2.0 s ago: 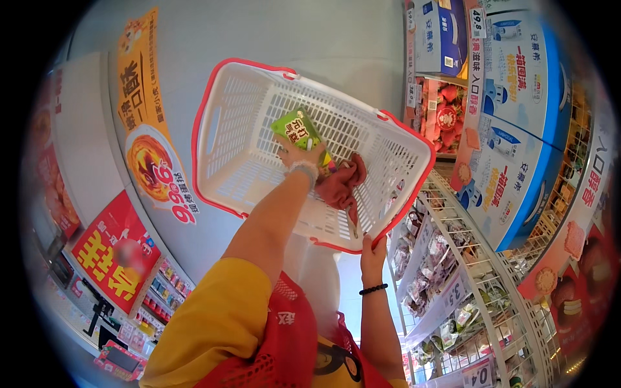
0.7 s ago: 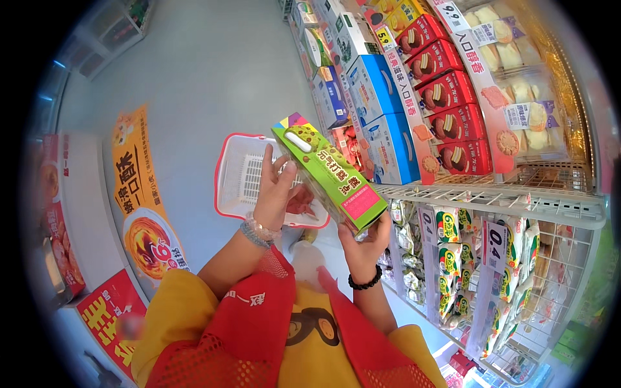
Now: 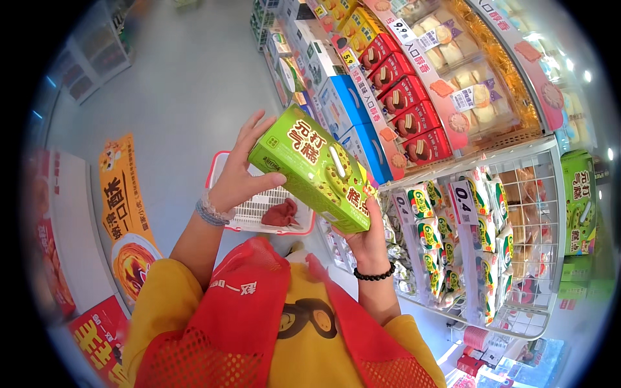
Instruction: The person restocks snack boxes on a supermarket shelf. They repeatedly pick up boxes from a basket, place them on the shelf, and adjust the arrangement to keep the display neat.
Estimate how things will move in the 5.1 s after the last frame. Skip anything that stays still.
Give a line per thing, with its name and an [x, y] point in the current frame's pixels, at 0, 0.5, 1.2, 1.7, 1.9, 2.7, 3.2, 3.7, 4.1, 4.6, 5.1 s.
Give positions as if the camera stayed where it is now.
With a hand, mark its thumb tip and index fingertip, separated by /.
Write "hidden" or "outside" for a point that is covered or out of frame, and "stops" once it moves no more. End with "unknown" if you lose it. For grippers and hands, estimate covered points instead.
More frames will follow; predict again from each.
green snack box: [315, 170] [335, 162] [427, 201] [444, 218] [431, 227] hidden [607, 210] [605, 202] [605, 206] [604, 201] hidden
left hand: [281, 176]/[273, 119] [290, 166]/[295, 100] [376, 235]/[396, 152] [390, 247]/[444, 178] [421, 253]/[510, 227] unknown
right hand: [373, 195]/[353, 183] [393, 206]/[383, 183] [407, 200]/[376, 169] [402, 238]/[425, 214] [406, 254]/[458, 226] [445, 303]/[463, 291] [446, 305]/[455, 295] [447, 307]/[457, 296] [446, 309]/[454, 299] [437, 310]/[445, 298] [356, 289]/[353, 278]

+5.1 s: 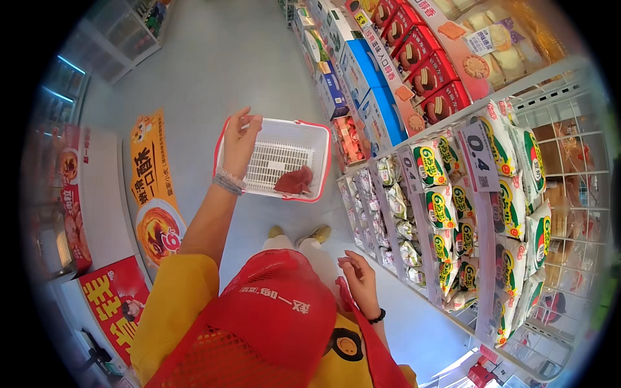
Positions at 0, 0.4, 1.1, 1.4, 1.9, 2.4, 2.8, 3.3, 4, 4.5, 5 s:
white shopping basket with red handles: [277, 160] [277, 160] [276, 164] [273, 195] [282, 266] [324, 314] [349, 321] [364, 318] stops
left hand: [260, 118]/[251, 109] [247, 221]/[255, 227] unknown
right hand: [346, 265]/[345, 252] [322, 222]/[336, 221] [324, 206]/[324, 205] [320, 238]/[319, 237] [325, 288]/[327, 288] [365, 313]/[365, 309] [387, 307]/[387, 307] [408, 334]/[406, 327] [444, 322]/[443, 314] [498, 283]/[496, 275] [498, 283]/[496, 275]

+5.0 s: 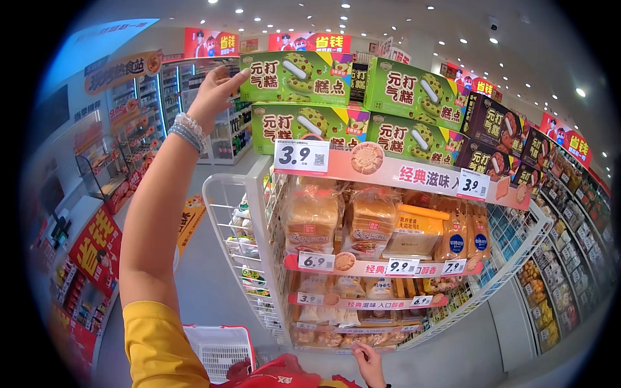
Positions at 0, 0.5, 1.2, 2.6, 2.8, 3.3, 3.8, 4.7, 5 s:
left hand: [246, 70]/[228, 71] [257, 65]/[261, 71] [265, 62]/[270, 69] [253, 84]/[260, 83] [252, 80]/[262, 86] [256, 85]/[263, 91] [244, 86]/[249, 83] [235, 73]/[230, 82] [252, 57]/[256, 71]
right hand: [357, 351]/[357, 344] [348, 352]/[348, 346] [346, 352]/[345, 346] [428, 272]/[457, 265] [421, 267]/[446, 254] [428, 269]/[449, 257] [513, 207]/[528, 195] [456, 265]/[460, 252] [461, 277]/[464, 266]

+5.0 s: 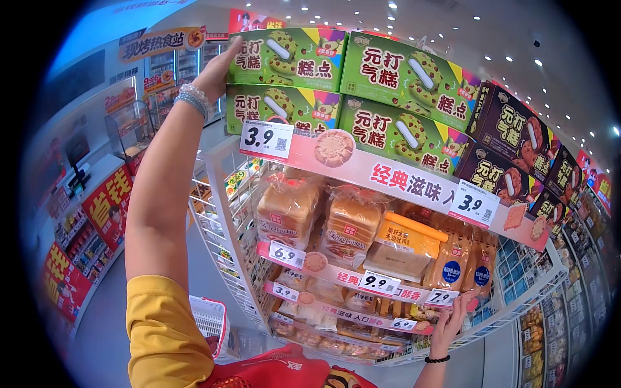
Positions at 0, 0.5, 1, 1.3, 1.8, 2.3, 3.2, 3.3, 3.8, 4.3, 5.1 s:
green snack box: [287, 59] [210, 29] [282, 223] [366, 251] [410, 286] [405, 291] [396, 288] [392, 288] [291, 315] [214, 316] [185, 300]
green snack box: [282, 109] [282, 109] [282, 109] [282, 109] [297, 116] [279, 113] [241, 88] [229, 86] [95, 230] [134, 339] [140, 346]
green snack box: hidden [285, 82] [285, 82] [285, 82] [299, 86] [279, 84] [251, 48] [236, 45] [131, 209] [116, 296] [125, 308]
left hand: [240, 39]/[251, 53] [153, 45]/[173, 45] [181, 184]/[211, 152] [230, 105]/[234, 70] [246, 97]/[261, 78] [234, 99]/[247, 79] [194, 82]/[206, 59] [182, 83]/[193, 61] [73, 219]/[80, 206] [119, 360]/[119, 353] [124, 365]/[127, 359]
right hand: [448, 312]/[455, 300] [399, 317]/[399, 307] [326, 312]/[340, 269] [368, 322]/[392, 292] [408, 347]/[414, 323] [402, 347]/[407, 326] [395, 345]/[412, 322] [396, 342]/[409, 320] [311, 339]/[323, 312] [228, 310]/[223, 321] [195, 303]/[185, 308]

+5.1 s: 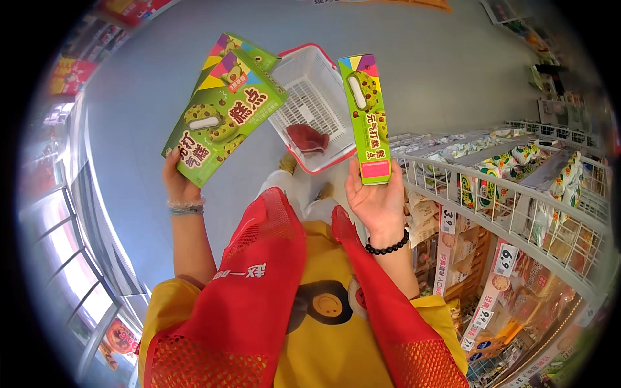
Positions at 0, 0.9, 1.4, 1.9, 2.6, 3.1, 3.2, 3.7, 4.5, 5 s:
green snack box: [365, 118] [324, 101] [304, 107] [315, 111] [308, 103] [299, 94] stops
green snack box: [223, 118] [229, 122] [229, 130] [244, 146] [268, 134] [233, 106] [235, 107] [226, 111] [286, 91] [301, 96]
green snack box: [243, 53] [242, 71] [233, 84] [264, 94] [307, 76] [380, 93] [390, 94] [392, 103] [347, 103] [363, 103]
left hand: [174, 152]/[184, 135] [188, 134]/[196, 129] [191, 138]/[198, 133] [198, 133]/[216, 121] [233, 134]/[258, 127] [198, 137]/[218, 127] [197, 139]/[219, 127] [207, 124]/[231, 120] [221, 108]/[253, 101] [239, 147]/[277, 114]
right hand: [392, 161]/[370, 151] [340, 112]/[327, 111] [319, 110]/[310, 115] [327, 119]/[328, 126] [284, 114]/[282, 92] [434, 77]/[397, 52] [427, 83]/[390, 60] [427, 91]/[389, 71] [376, 88]/[353, 67] [365, 137]/[340, 93]

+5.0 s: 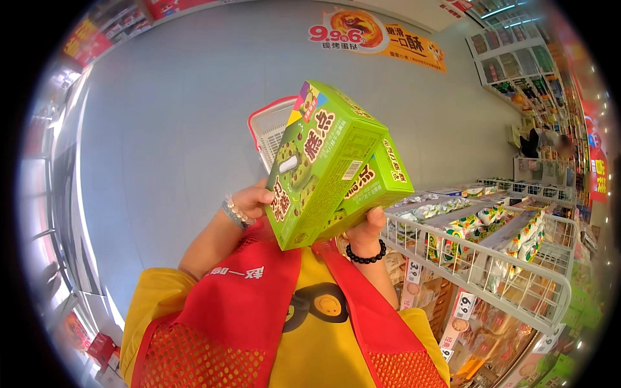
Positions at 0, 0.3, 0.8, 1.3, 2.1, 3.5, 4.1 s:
green snack box: [322, 163] [338, 169] [332, 187] [340, 190] [392, 207] [348, 200] [286, 174]
green snack box: [374, 184] [347, 210] [307, 225] [308, 218] [368, 171] [350, 163] [292, 154]
left hand: [272, 196]/[301, 174] [296, 197]/[316, 164] [335, 156]/[322, 172] [352, 151]/[337, 162] [340, 250]/[361, 156] [311, 193]/[368, 154] [287, 172]/[303, 173]
right hand: [373, 211]/[357, 172] [386, 180]/[377, 161] [370, 171]/[343, 163] [383, 180]/[356, 166] [405, 217]/[389, 179] [337, 211]/[339, 186] [333, 231]/[332, 231]

